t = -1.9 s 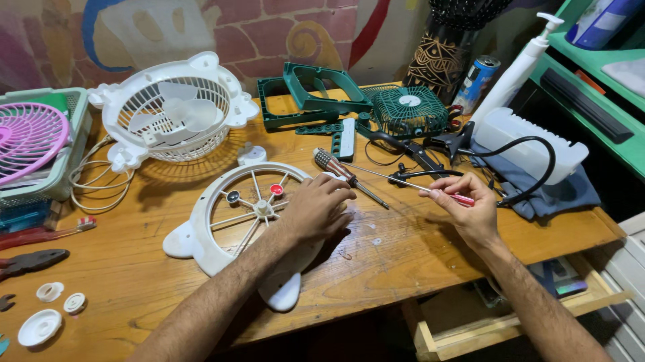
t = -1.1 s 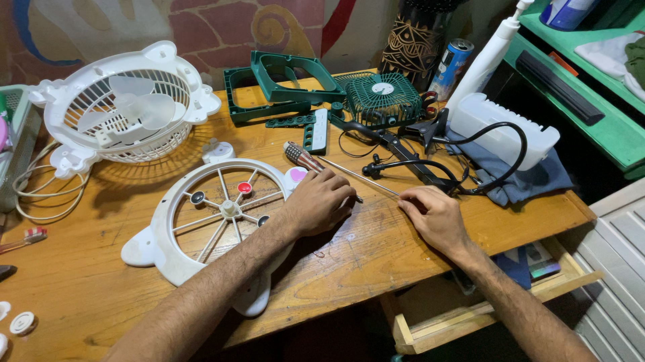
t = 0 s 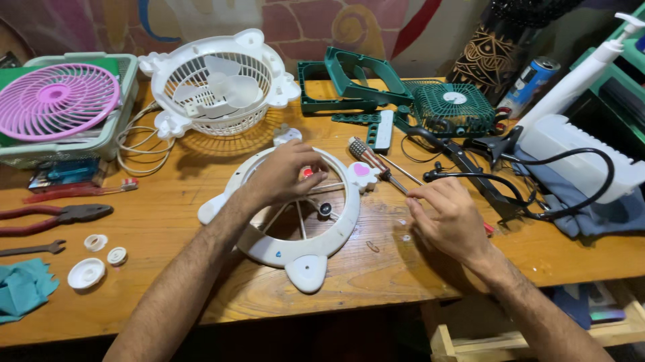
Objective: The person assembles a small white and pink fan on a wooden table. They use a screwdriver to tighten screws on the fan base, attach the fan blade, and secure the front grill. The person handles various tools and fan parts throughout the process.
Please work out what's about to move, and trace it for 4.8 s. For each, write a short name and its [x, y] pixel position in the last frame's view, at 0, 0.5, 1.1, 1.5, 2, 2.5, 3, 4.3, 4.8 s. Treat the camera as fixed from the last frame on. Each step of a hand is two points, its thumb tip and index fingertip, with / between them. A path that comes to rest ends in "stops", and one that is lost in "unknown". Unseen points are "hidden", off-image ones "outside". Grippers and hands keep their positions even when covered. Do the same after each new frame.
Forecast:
screwdriver with brown handle and checkered cap: [381, 169] [365, 159] [374, 167] [361, 134] [297, 130] [319, 166] [302, 172] [368, 161] [386, 170]
small white plastic hub cap: [295, 191] [296, 191] [295, 189] [294, 188] [289, 187] [268, 159] [268, 156] hidden hidden
left hand: [324, 178]/[321, 172] [290, 194]/[290, 183] [289, 195]/[289, 184] [287, 196]/[287, 184] [275, 188]/[270, 177] [261, 167]/[254, 153] [259, 163]/[252, 152] [284, 181]/[286, 173] [293, 188]/[295, 180]
right hand: [411, 202]/[413, 197] [361, 163]/[365, 154] [353, 155]/[361, 141] [348, 115]/[359, 98] [300, 101]/[302, 86] [285, 141]/[297, 145] [270, 154]/[282, 141] [344, 147]/[351, 124] [366, 163]/[371, 140]

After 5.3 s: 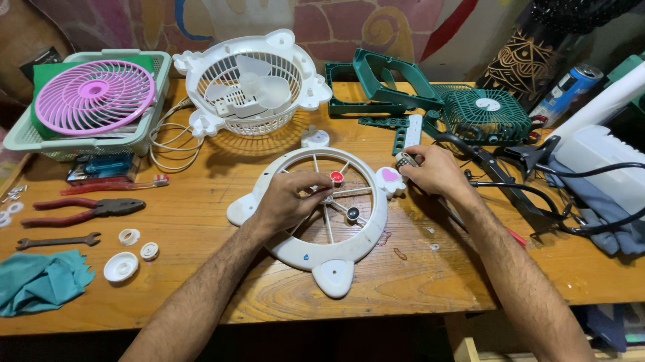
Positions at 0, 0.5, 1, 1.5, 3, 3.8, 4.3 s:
screwdriver with brown handle and checkered cap: [423, 181] [404, 189] stops
left hand: [329, 193]/[333, 184] [327, 192]/[330, 180] [266, 185]/[266, 172] [167, 220]/[165, 209] outside outside outside
right hand: [404, 170]/[406, 154] [386, 161]/[389, 141] [271, 197]/[258, 162] [177, 225]/[162, 208] [119, 236]/[127, 222] [55, 250]/[50, 245] [48, 250]/[44, 244]

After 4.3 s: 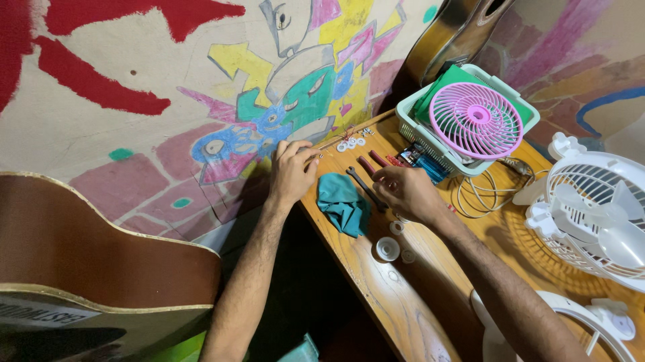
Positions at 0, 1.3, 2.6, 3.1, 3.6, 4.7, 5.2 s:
white cat-eared fan front frame with spokes: [554, 337] outside [529, 249] [521, 220] [497, 199] [474, 178] [416, 123]
left hand: [316, 160]/[317, 153] outside [512, 263]/[504, 239] [514, 162]/[500, 195] [458, 141]/[460, 179] [404, 146]/[424, 176] [332, 139]/[364, 145]
right hand: [379, 188]/[377, 180] [554, 339]/[551, 322] outside outside [633, 225]/outside [571, 201]/[570, 183] [453, 236]/[451, 227]

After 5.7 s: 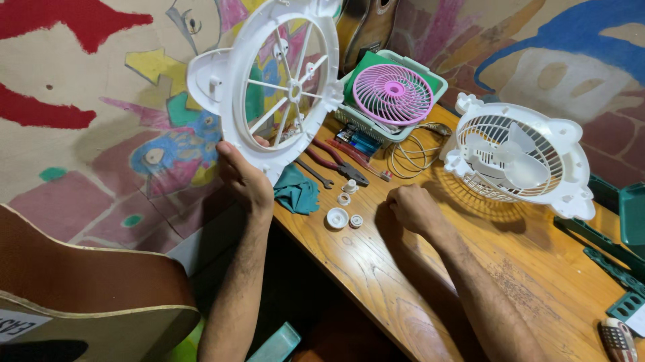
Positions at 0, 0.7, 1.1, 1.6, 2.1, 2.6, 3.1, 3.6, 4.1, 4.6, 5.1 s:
white cat-eared fan front frame with spokes: [287, 90] [237, 94] [238, 96] [229, 97] [273, 93] [390, 147] [413, 173] [396, 181] [377, 188] [368, 184] [368, 186]
left hand: [220, 144]/[251, 140] [239, 185]/[230, 164] [240, 192]/[234, 171] [230, 191]/[229, 172] [237, 193]/[238, 167] [297, 162]/[319, 171] [326, 138]/[349, 171] [317, 157]/[318, 151] [404, 182]/[398, 168] [370, 161]/[362, 148] [372, 162]/[367, 162]
right hand: [394, 204]/[389, 203] [283, 155]/[285, 149] [271, 156]/[268, 147] [273, 154]/[274, 148] [291, 141]/[294, 135] [401, 136]/[415, 122] [451, 153]/[451, 136] [421, 146]/[407, 141] [402, 153]/[394, 148] [386, 160]/[381, 154] [385, 161]/[380, 154]

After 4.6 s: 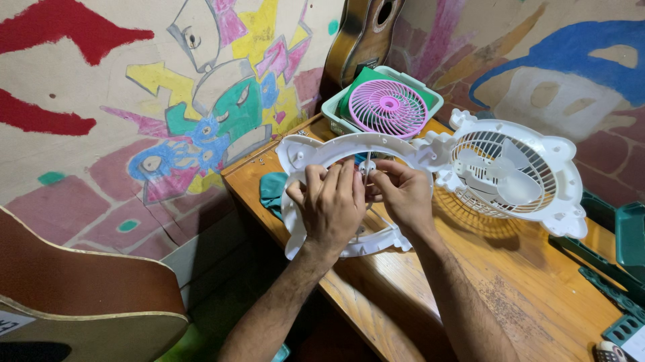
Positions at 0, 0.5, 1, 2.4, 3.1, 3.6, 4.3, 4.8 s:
white cat-eared fan front frame with spokes: [357, 195] [357, 197] [358, 201] [364, 203] [364, 210] [363, 209] [342, 179] [337, 177]
left hand: [357, 173]/[350, 161] [360, 174]/[355, 174] [361, 175]/[355, 179] [372, 174]/[364, 172] [374, 178]/[361, 189] [373, 178]/[363, 190] [342, 144]/[334, 160] [353, 147]/[340, 168]
right hand: [375, 173]/[370, 166] [374, 173]/[370, 167] [375, 175]/[371, 166] [379, 179]/[374, 168] [385, 177]/[379, 171] [385, 175]/[378, 170] [391, 181]/[389, 165] [377, 184]/[372, 177]

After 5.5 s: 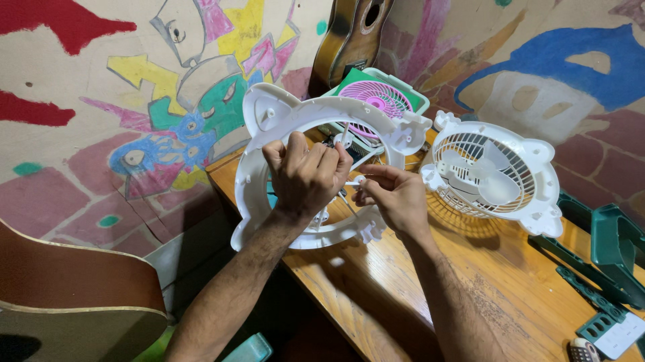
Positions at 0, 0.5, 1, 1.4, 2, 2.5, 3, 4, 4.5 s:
white cat-eared fan front frame with spokes: [322, 173] [339, 158] [343, 159] [339, 165] [326, 162] [336, 167] stops
left hand: [338, 145]/[326, 165] [352, 154]/[348, 133] [366, 171]/[343, 142] [368, 172]/[340, 165] [359, 158]/[326, 158] [368, 166]/[335, 167] [369, 169]/[337, 167] [375, 174]/[345, 173] [372, 173]/[343, 171]
right hand: [366, 181]/[362, 171] [380, 170]/[374, 162] [382, 171]/[377, 165] [379, 174]/[375, 165] [386, 172]/[385, 163] [380, 171]/[374, 172] [382, 172]/[375, 169] [384, 173]/[378, 173] [390, 173]/[394, 162]

